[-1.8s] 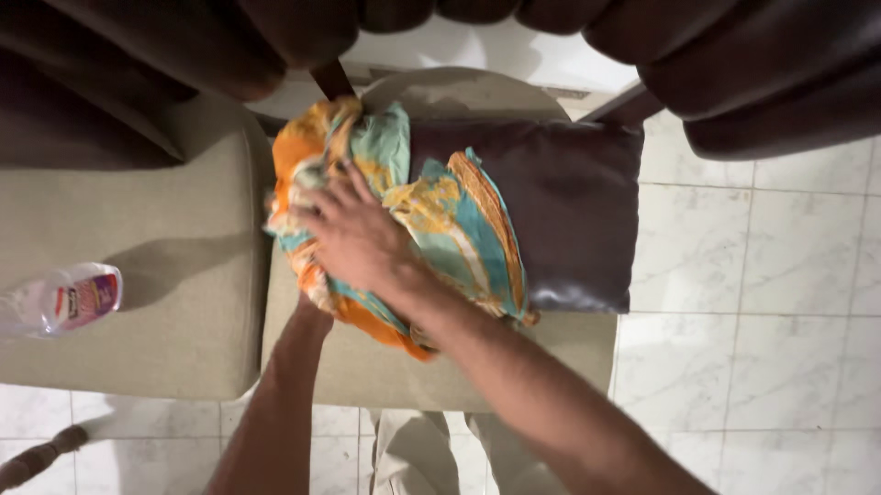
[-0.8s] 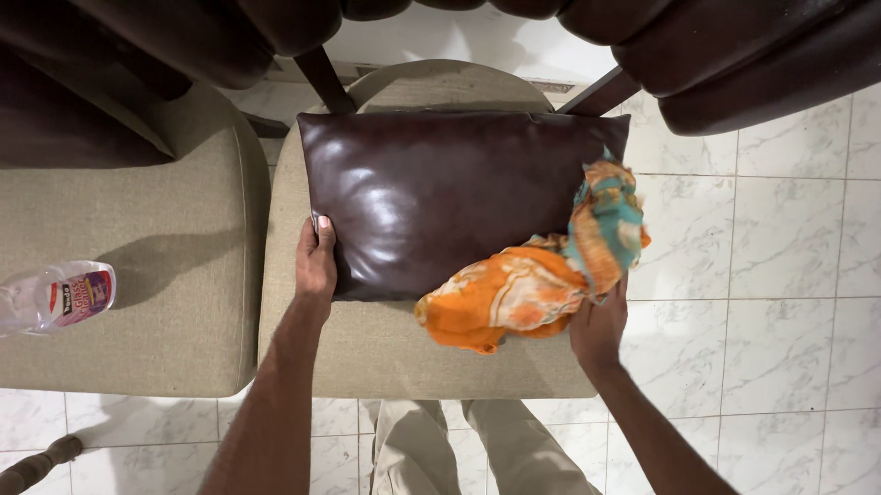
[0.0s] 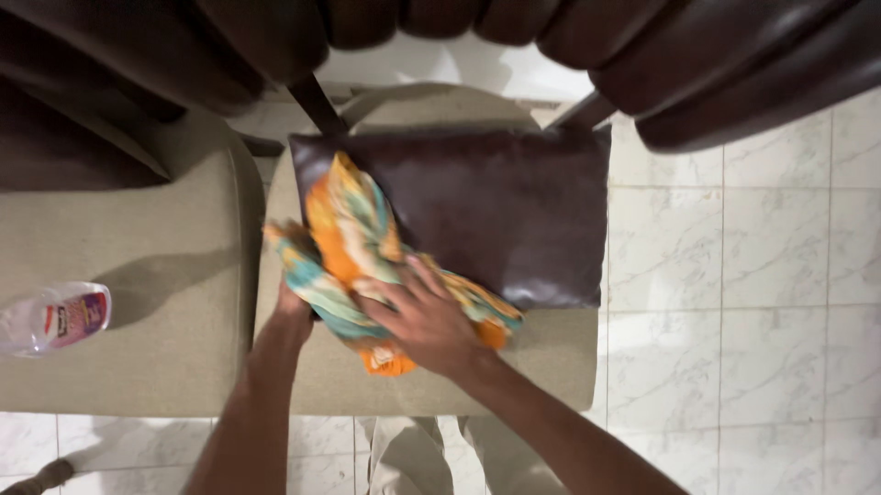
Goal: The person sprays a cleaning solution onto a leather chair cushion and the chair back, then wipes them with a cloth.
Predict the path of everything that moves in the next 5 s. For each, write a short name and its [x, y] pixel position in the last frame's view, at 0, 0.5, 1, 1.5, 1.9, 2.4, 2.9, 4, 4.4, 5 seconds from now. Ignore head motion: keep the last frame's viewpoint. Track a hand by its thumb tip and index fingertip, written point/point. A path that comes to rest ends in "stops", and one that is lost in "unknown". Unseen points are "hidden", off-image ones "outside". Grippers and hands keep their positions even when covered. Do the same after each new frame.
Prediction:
orange and teal patterned cloth: [369, 275] [592, 282] outside outside [224, 102] [231, 127] outside [314, 124] outside outside
left hand: [308, 261]/[324, 251] [356, 246]/[294, 220] outside outside outside outside outside outside outside outside
right hand: [386, 327]/[367, 297] [661, 280]/[663, 241] outside outside [135, 170]/[142, 138] [289, 77]/[246, 62] outside [312, 93]/[291, 76] outside outside

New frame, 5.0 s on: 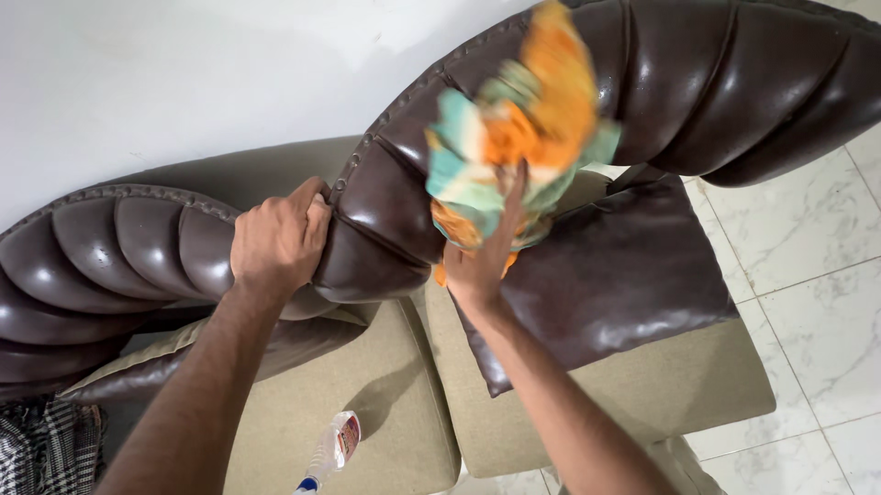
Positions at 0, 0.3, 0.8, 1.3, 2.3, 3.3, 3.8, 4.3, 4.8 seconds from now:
orange and teal patterned cloth: [512, 144] [475, 240] [528, 154] [533, 93] [541, 208] [652, 107] [532, 208] [744, 95] [696, 83]
left hand: [317, 199]/[316, 204] [318, 196]/[320, 200] [316, 197]/[315, 202] [320, 200]/[319, 202] [318, 199]/[319, 202] [317, 197]/[318, 195] [472, 160]/[458, 102] [713, 158]/[724, 70] [687, 115]/[700, 33]
right hand: [463, 223]/[488, 179] [475, 233]/[461, 226] [481, 194]/[499, 159] [454, 108]/[454, 34] [529, 210]/[530, 196] [539, 178]/[591, 122] [556, 189]/[542, 185] [707, 124]/[741, 66] [685, 86]/[688, 40]

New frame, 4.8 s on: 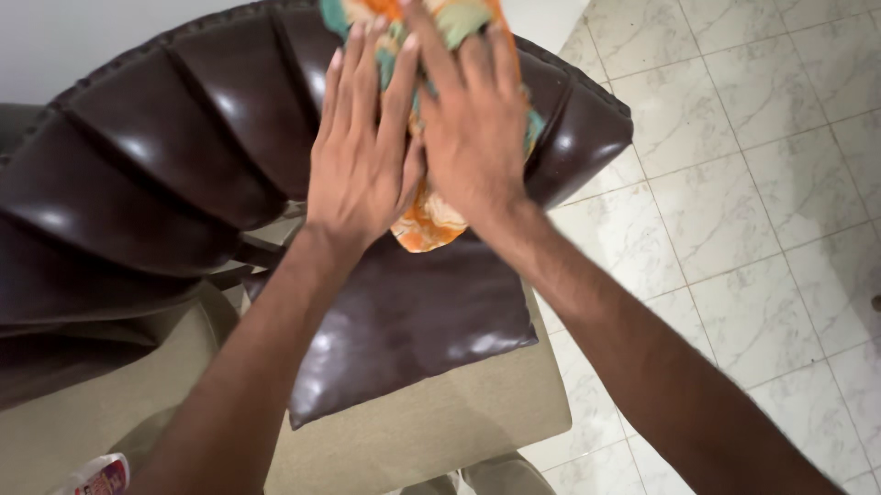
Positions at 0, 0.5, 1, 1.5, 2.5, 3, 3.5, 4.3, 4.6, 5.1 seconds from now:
orange and teal patterned cloth: [429, 103] [431, 209] [465, 194] [542, 126] [514, 242] [579, 211] [639, 211] [559, 287] [485, 241] [471, 223]
brown leather cushion: [399, 316] [399, 316] [399, 316] [399, 316] [399, 316] [399, 316] [399, 316] [404, 348] [404, 412] [400, 408]
left hand: [422, 135]/[410, 47] [424, 273]/[412, 217] [503, 260]/[459, 204] [598, 134]/[548, 47] [520, 235]/[513, 211] [536, 238]/[562, 227] [547, 248]/[574, 233] [465, 326]/[424, 280] [463, 383]/[425, 336] [457, 378]/[420, 331]
right hand: [428, 106]/[423, 57] [458, 237]/[435, 210] [503, 239]/[502, 222] [604, 103]/[576, 41] [589, 243]/[576, 204] [573, 229]/[592, 191] [635, 234]/[700, 207] [574, 289]/[589, 261] [486, 236]/[512, 210] [461, 212]/[491, 192]

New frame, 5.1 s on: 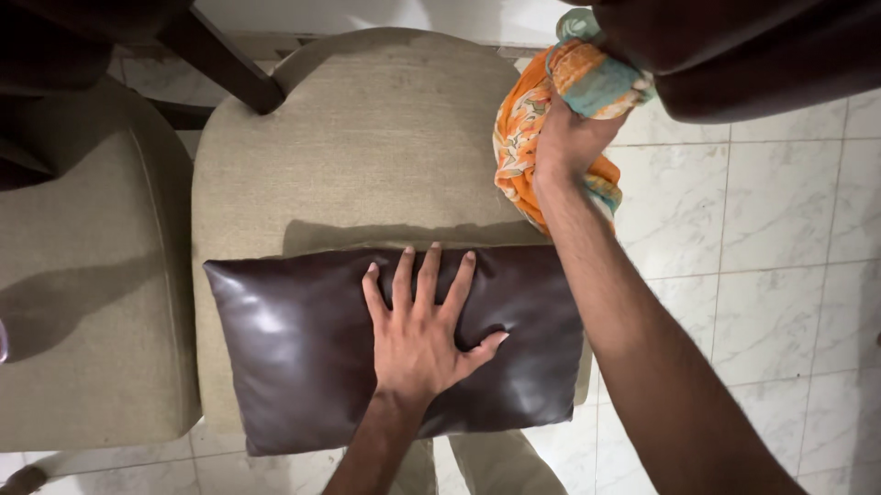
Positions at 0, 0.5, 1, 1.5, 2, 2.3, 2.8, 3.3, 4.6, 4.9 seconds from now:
orange and teal patterned cloth: [562, 117] [562, 130] [566, 126] [590, 100] [555, 141] [376, 138] [276, 153] [266, 153] [373, 164] [376, 348]
brown leather cushion: [402, 346] [412, 346] [412, 346] [412, 346] [412, 346] [412, 346] [412, 346] [412, 346] [334, 439] [282, 480]
left hand: [502, 334]/[466, 256] [518, 247]/[478, 177] [542, 144]/[520, 115] [567, 109]/[571, 68] [487, 153]/[492, 93] [289, 164]/[296, 123] [209, 167]/[208, 137] [201, 144]/[197, 107] outside/[293, 451] outside
right hand: [557, 94]/[610, 74] [569, 99]/[595, 75] [553, 108]/[574, 99] [587, 85]/[627, 72] [541, 123]/[570, 102] [336, 137]/[361, 75] [250, 101]/[250, 60] [224, 69]/[211, 39] [364, 222]/[359, 148] [372, 402]/[363, 375]

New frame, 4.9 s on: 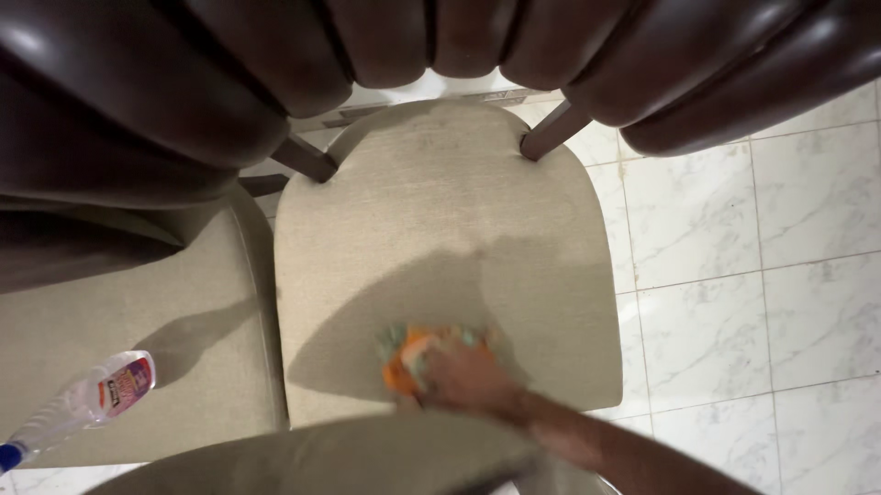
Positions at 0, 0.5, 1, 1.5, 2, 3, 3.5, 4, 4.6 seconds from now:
orange and teal patterned cloth: [429, 357] [550, 222] [523, 313] [507, 336] [388, 441] [618, 388] [491, 382] [329, 352] [306, 347]
brown leather cushion: [365, 465] [364, 364] [448, 184] [470, 194] [480, 199] stops
clear spray bottle: [85, 401] [85, 401] [85, 401] [85, 401] [85, 401] [85, 401] [85, 401] [85, 401] [127, 391]
left hand: outside/[291, 476] [292, 425]/[275, 407] [448, 205]/[427, 167] [442, 217]/[420, 174] [427, 229]/[425, 182] [386, 420]/[362, 367] [327, 493]/[265, 463] outside outside
right hand: [430, 401]/[421, 380] [548, 273]/[549, 245] [544, 364]/[549, 323] [517, 366]/[525, 319] [386, 492]/[352, 466] [623, 414]/[635, 369] [487, 427]/[510, 367] [291, 372]/[278, 342] [237, 360]/[237, 321]

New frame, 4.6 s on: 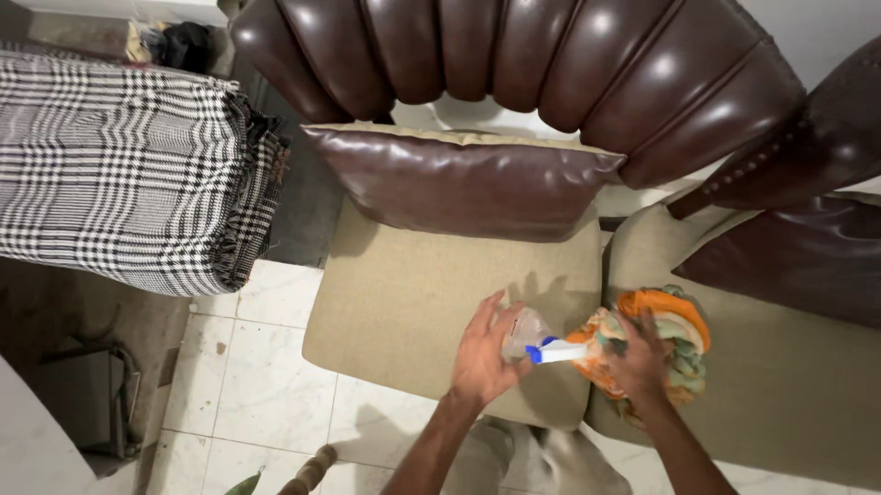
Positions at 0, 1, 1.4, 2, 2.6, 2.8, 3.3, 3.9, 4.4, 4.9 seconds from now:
orange and teal patterned cloth: [647, 351] [639, 350] [639, 350] [639, 350] [639, 350] [639, 350] [639, 350] [639, 350] [634, 341] [503, 311]
brown leather cushion: [465, 183] [465, 183] [465, 183] [448, 193] [438, 299] stops
clear spray bottle: [530, 341] [623, 472] [591, 422] [551, 436] [512, 462] [505, 491] outside [402, 441] [338, 379] [337, 349]
left hand: [530, 357]/[516, 302] [620, 473]/[607, 402] [484, 378]/[471, 340] [404, 210]/[417, 116] [420, 257]/[434, 215] [415, 277]/[425, 225] outside/[430, 424] [423, 494]/[419, 453] [361, 381]/[359, 370] [344, 343]/[340, 327]
right hand: [606, 343]/[616, 310] [670, 469]/[619, 461] [716, 432]/[616, 424] [624, 370]/[577, 370] [548, 415]/[515, 419] [535, 438]/[502, 443] [491, 480]/[467, 481] [468, 468]/[495, 395] [588, 346]/[629, 307] [492, 326]/[503, 297]

